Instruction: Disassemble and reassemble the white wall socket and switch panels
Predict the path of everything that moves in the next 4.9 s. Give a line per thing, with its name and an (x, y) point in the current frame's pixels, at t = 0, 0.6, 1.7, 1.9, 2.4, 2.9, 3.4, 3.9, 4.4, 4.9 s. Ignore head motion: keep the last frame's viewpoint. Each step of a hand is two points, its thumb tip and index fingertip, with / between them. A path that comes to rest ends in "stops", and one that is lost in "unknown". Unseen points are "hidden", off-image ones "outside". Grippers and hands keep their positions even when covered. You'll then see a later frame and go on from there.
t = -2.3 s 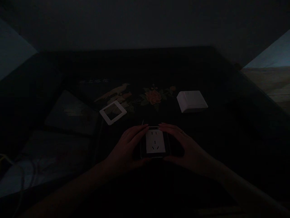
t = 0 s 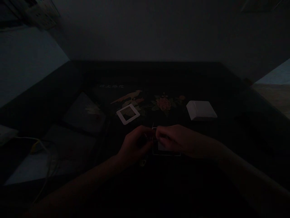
yellow and black screwdriver: (145, 156) (145, 156) hidden hidden hidden hidden (148, 142) (156, 153) (216, 110) (206, 121)
left hand: (150, 138)/(152, 134) (150, 140)/(151, 144) (157, 155)/(158, 128) (157, 154)/(158, 128) (155, 154)/(157, 129) (158, 157)/(157, 128) (136, 123)/(139, 122) (133, 122)/(136, 121) (166, 152)/(163, 127) (162, 154)/(162, 127)
right hand: (160, 140)/(163, 144) (153, 141)/(154, 140) (179, 137)/(176, 137) (178, 139)/(174, 139) (178, 140)/(173, 140) (179, 139)/(176, 139) (140, 164)/(135, 159) (156, 153)/(148, 148) (220, 102)/(227, 93) (207, 120)/(210, 117)

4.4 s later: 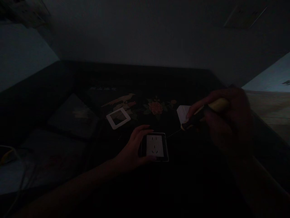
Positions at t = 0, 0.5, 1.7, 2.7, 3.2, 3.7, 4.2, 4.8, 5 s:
yellow and black screwdriver: (196, 119) (188, 129) (184, 132) (177, 131) (178, 131) (177, 129) (175, 126) (176, 131) (175, 129)
right hand: (201, 110)/(207, 102) (189, 127)/(192, 124) (183, 131)/(184, 128) (174, 135)/(167, 124) (180, 136)/(173, 127) (185, 133)/(174, 119) (186, 128)/(171, 111) (182, 134)/(173, 124) (180, 135)/(171, 116)

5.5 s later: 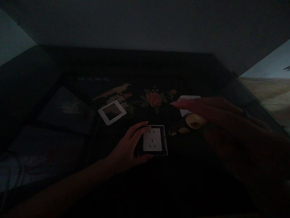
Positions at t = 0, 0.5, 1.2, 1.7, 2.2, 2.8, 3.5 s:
right hand: (198, 129)/(176, 108) (194, 129)/(171, 108) (197, 132)/(176, 111) (196, 125)/(176, 104) (199, 121)/(172, 115) (179, 122)/(173, 120) (181, 126)/(185, 122)

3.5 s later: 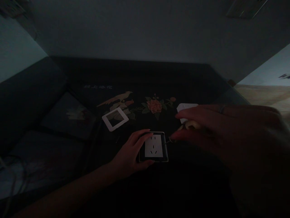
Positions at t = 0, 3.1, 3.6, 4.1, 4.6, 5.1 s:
yellow and black screwdriver: (181, 130) (179, 129) (180, 129) (181, 128) (180, 137) (179, 133)
right hand: (178, 134)/(182, 129) (181, 123)/(181, 124) unknown

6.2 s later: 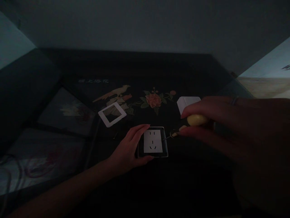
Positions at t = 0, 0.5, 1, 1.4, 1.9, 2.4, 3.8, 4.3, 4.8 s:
yellow and black screwdriver: (184, 128) (184, 126) (181, 126) (175, 127) (170, 126) (183, 120) (164, 123) stops
small metal screw: (115, 136) (115, 136) (115, 136) (115, 136) (115, 136) (115, 136) hidden (118, 136) (123, 139)
left hand: (151, 156)/(149, 127) (150, 155)/(149, 127) (148, 161)/(150, 124) (149, 159)/(150, 126) (148, 156)/(150, 128) (148, 157)/(150, 128) (113, 139)/(113, 138) (115, 136)/(116, 137) (118, 138)/(121, 139)
right hand: (191, 125)/(184, 123) (175, 120)/(193, 129) (177, 123)/(180, 122) (173, 127)/(170, 121) (164, 128)/(161, 115) (173, 125)/(174, 102) (170, 134)/(163, 127) (159, 157)/(157, 133) (158, 159)/(153, 138)

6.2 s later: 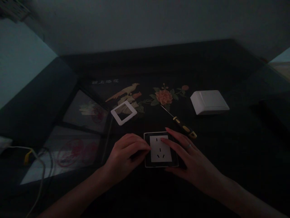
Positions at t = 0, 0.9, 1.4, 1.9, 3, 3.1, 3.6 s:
left hand: (147, 148)/(150, 150) (150, 148)/(150, 151) (149, 148)/(149, 149) (148, 147)/(149, 146) (148, 145)/(150, 144) (146, 143)/(149, 142) (177, 126)/(191, 125)
right hand: (168, 163)/(161, 140) (167, 162)/(163, 137) (168, 162)/(163, 138) (168, 162)/(163, 138) (170, 164)/(162, 138) (169, 164)/(162, 138) (167, 166)/(165, 131)

